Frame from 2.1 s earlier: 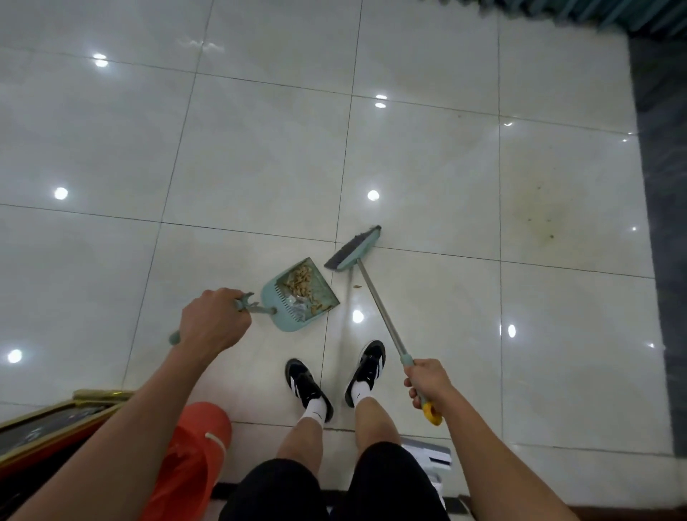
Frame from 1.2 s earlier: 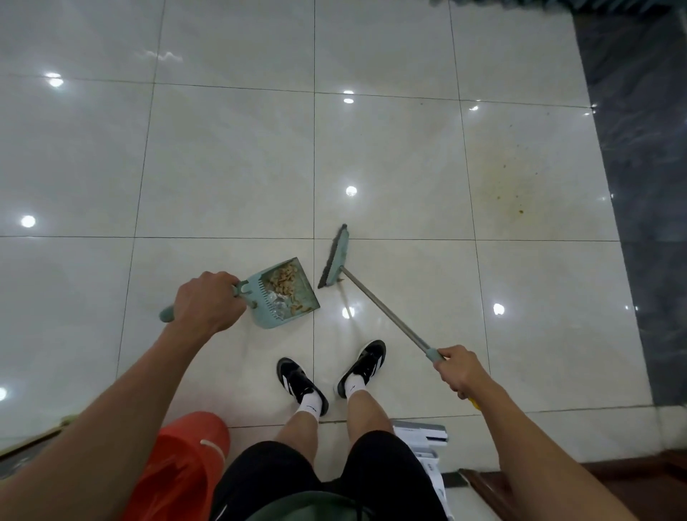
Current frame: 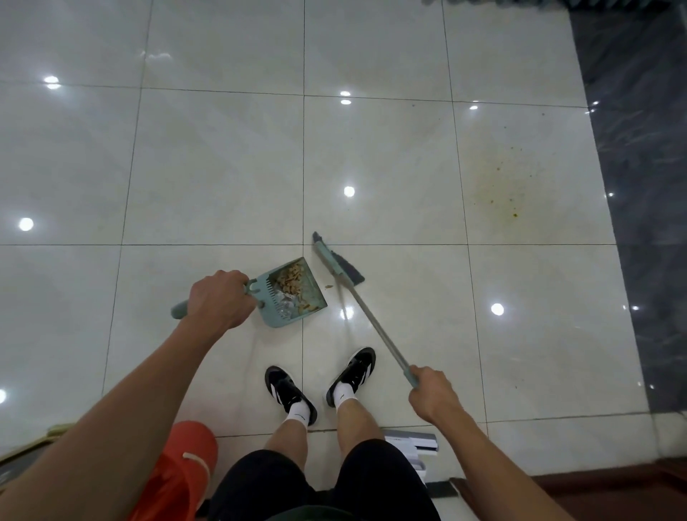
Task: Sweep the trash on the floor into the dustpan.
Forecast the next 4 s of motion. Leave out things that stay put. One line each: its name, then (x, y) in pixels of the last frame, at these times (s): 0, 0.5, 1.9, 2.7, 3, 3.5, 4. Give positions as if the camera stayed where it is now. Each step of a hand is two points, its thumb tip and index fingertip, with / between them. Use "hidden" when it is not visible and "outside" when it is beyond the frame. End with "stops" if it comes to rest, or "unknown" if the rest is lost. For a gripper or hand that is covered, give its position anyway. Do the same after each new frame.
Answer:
green broom with metal handle and yellow tip: (359, 299) (316, 299) (322, 291) (269, 326) (259, 311) (252, 300) (229, 297)
green long-handled dustpan: (281, 293) (251, 303) (221, 314) (197, 332) (174, 333) (161, 324) (149, 336)
left hand: (242, 294)/(244, 291) (207, 301)/(207, 295) (188, 317)/(189, 313) (155, 340)/(155, 337) (122, 338)/(125, 334) (125, 333)/(122, 333) (99, 348)/(100, 350)
right hand: (423, 392)/(410, 374) (392, 387)/(383, 363) (375, 363)/(374, 349) (331, 359)/(335, 364) (338, 357)/(331, 352) (311, 350)/(310, 341) (313, 342)/(306, 329)

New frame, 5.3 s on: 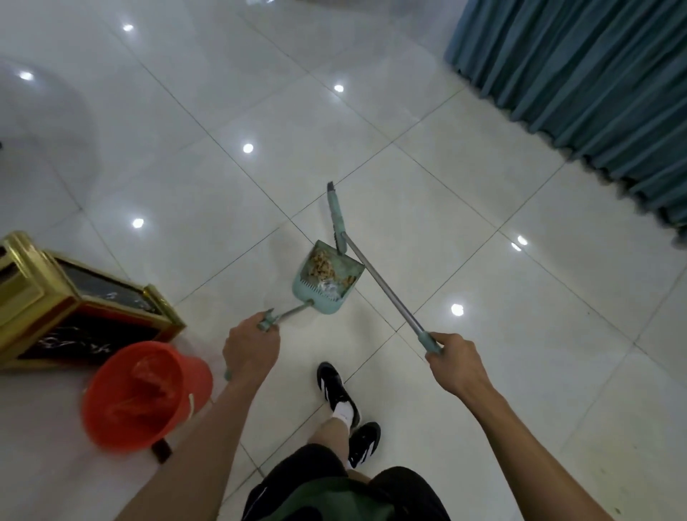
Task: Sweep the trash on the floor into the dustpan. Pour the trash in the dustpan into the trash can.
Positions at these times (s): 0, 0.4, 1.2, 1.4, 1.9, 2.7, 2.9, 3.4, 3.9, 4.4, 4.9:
green broom with metal handle and yellow tip: (371, 269) (340, 223) (282, 164) (255, 165) (215, 161) (218, 146) (221, 156) (205, 153) (156, 159) (116, 189) (89, 193)
green long-handled dustpan: (320, 286) (295, 257) (267, 215) (249, 218) (213, 208) (246, 181) (260, 185) (268, 189) (202, 208) (130, 259) (83, 244)
left hand: (269, 325)/(268, 324) (252, 290)/(249, 294) (244, 251)/(242, 259) (233, 257)/(231, 262) (202, 246)/(212, 251) (280, 211)/(294, 217) (301, 211)/(314, 217) (325, 215)/(335, 218) (270, 234)/(280, 240) (205, 276)/(202, 285) (159, 250)/(158, 256)
right hand: (433, 350)/(426, 333) (414, 287)/(408, 274) (363, 173)/(360, 178) (335, 160)/(331, 165) (284, 130)/(282, 136) (253, 93)/(249, 100) (251, 98)/(247, 107) (239, 96)/(232, 107) (212, 102)/(207, 115) (173, 121)/(165, 133) (142, 119)/(133, 133)

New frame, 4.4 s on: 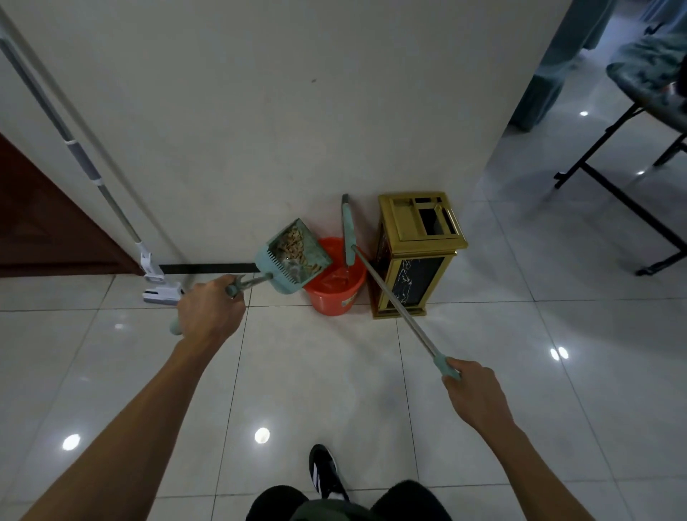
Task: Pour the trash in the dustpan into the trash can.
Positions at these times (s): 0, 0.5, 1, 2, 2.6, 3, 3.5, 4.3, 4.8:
green broom with metal handle and yellow tip: (384, 288) (399, 273) (415, 265) (420, 251) (414, 250) (403, 246) (400, 245) (404, 234) (407, 235)
green long-handled dustpan: (287, 261) (318, 244) (346, 249) (359, 246) (362, 248) (361, 252) (360, 254) (365, 238) (366, 234)
left hand: (235, 293)/(232, 289) (279, 279)/(280, 277) (319, 287)/(319, 282) (347, 285)/(348, 275) (347, 292)/(350, 284) (346, 292)/(349, 285) (345, 290)/(348, 282) (358, 280)/(360, 279) (356, 284)/(358, 282)
right hand: (447, 373)/(443, 360) (472, 348)/(463, 334) (495, 327)/(485, 317) (507, 320)/(499, 302) (500, 319)/(492, 301) (487, 313)/(480, 294) (482, 307)/(476, 295) (488, 300)/(483, 285) (489, 302)/(484, 283)

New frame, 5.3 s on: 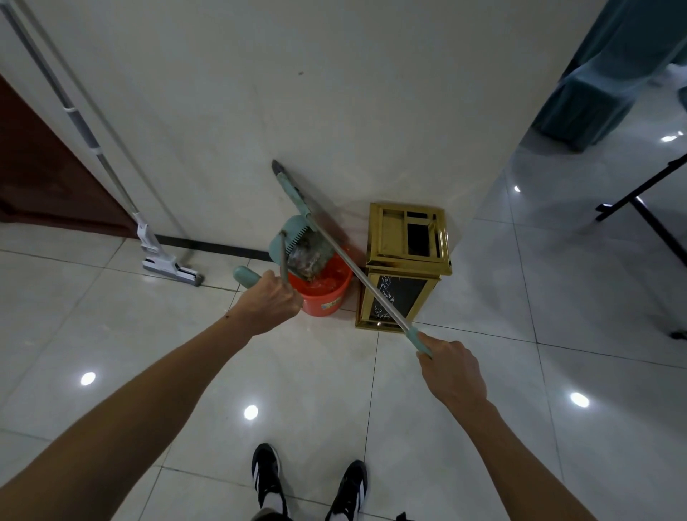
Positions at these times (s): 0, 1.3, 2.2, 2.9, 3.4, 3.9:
green broom with metal handle and yellow tip: (345, 257) (345, 264) (317, 243) (318, 255) stops
green long-handled dustpan: (295, 250) (295, 255) (293, 260) (299, 258) (302, 253) (311, 254)
left hand: (265, 306)/(269, 304) (260, 304)/(266, 300) (256, 318)/(264, 311) (258, 310)/(269, 303) (264, 298)/(268, 298) (258, 304)/(269, 294)
right hand: (417, 349)/(418, 328) (415, 359)/(418, 335) (395, 345)/(399, 321) (390, 342)/(390, 322) (387, 338)/(388, 326) (388, 338)/(388, 328)

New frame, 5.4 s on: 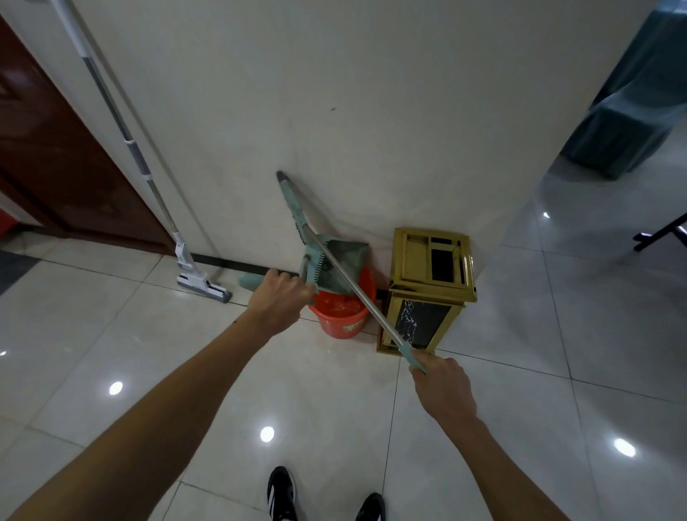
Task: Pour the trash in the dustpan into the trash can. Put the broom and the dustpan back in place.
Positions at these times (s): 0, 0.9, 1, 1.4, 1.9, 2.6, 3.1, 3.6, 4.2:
green broom with metal handle and yellow tip: (342, 272) (248, 268) (238, 274) (215, 290) (212, 267) (205, 225) (199, 210) (201, 201) (197, 200)
green long-handled dustpan: (326, 267) (227, 299) (220, 308) (216, 329) (202, 293) (202, 252) (204, 239) (206, 235) (193, 226)
left hand: (291, 297)/(302, 288) (190, 331)/(196, 322) (185, 339)/(191, 329) (185, 350)/(187, 344) (180, 311)/(181, 305) (184, 265)/(184, 261) (193, 248)/(192, 247) (190, 243)/(189, 242) (188, 235)/(186, 235)
right hand: (411, 366)/(414, 348) (333, 350)/(330, 336) (322, 350)/(319, 337) (296, 342)/(297, 349) (267, 303)/(269, 299) (244, 237)/(242, 243) (224, 214)/(225, 220) (225, 203)/(228, 209) (222, 199)/(223, 206)

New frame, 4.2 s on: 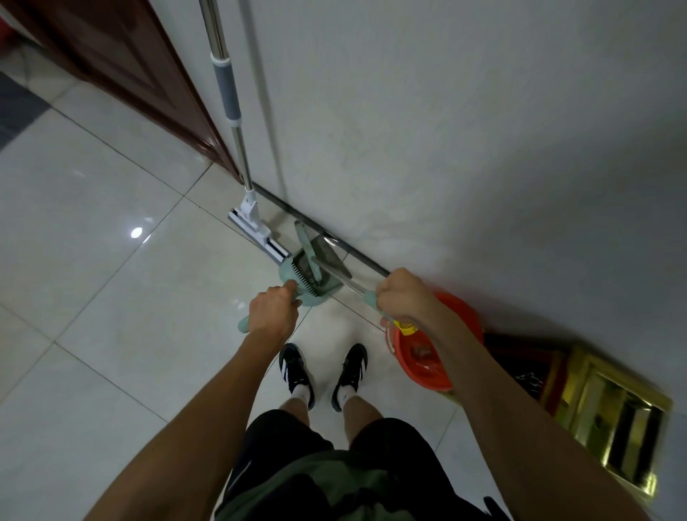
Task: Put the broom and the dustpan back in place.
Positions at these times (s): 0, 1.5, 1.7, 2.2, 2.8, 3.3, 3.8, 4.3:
green broom with metal handle and yellow tip: (336, 274) (301, 248) (300, 244) (305, 227) (293, 227) stops
green long-handled dustpan: (304, 277) (292, 259) (293, 256) (300, 244) (288, 237) (287, 232) stops
left hand: (296, 298)/(291, 289) (298, 279)/(295, 249) (299, 274)/(296, 241) (302, 269)/(295, 239) (296, 271)/(292, 240) (299, 266)/(304, 240) stops
right hand: (386, 302)/(379, 307) (310, 278)/(311, 254) (307, 274)/(310, 249) (302, 259)/(303, 235) (296, 259)/(299, 234) (304, 259)/(301, 236) stops

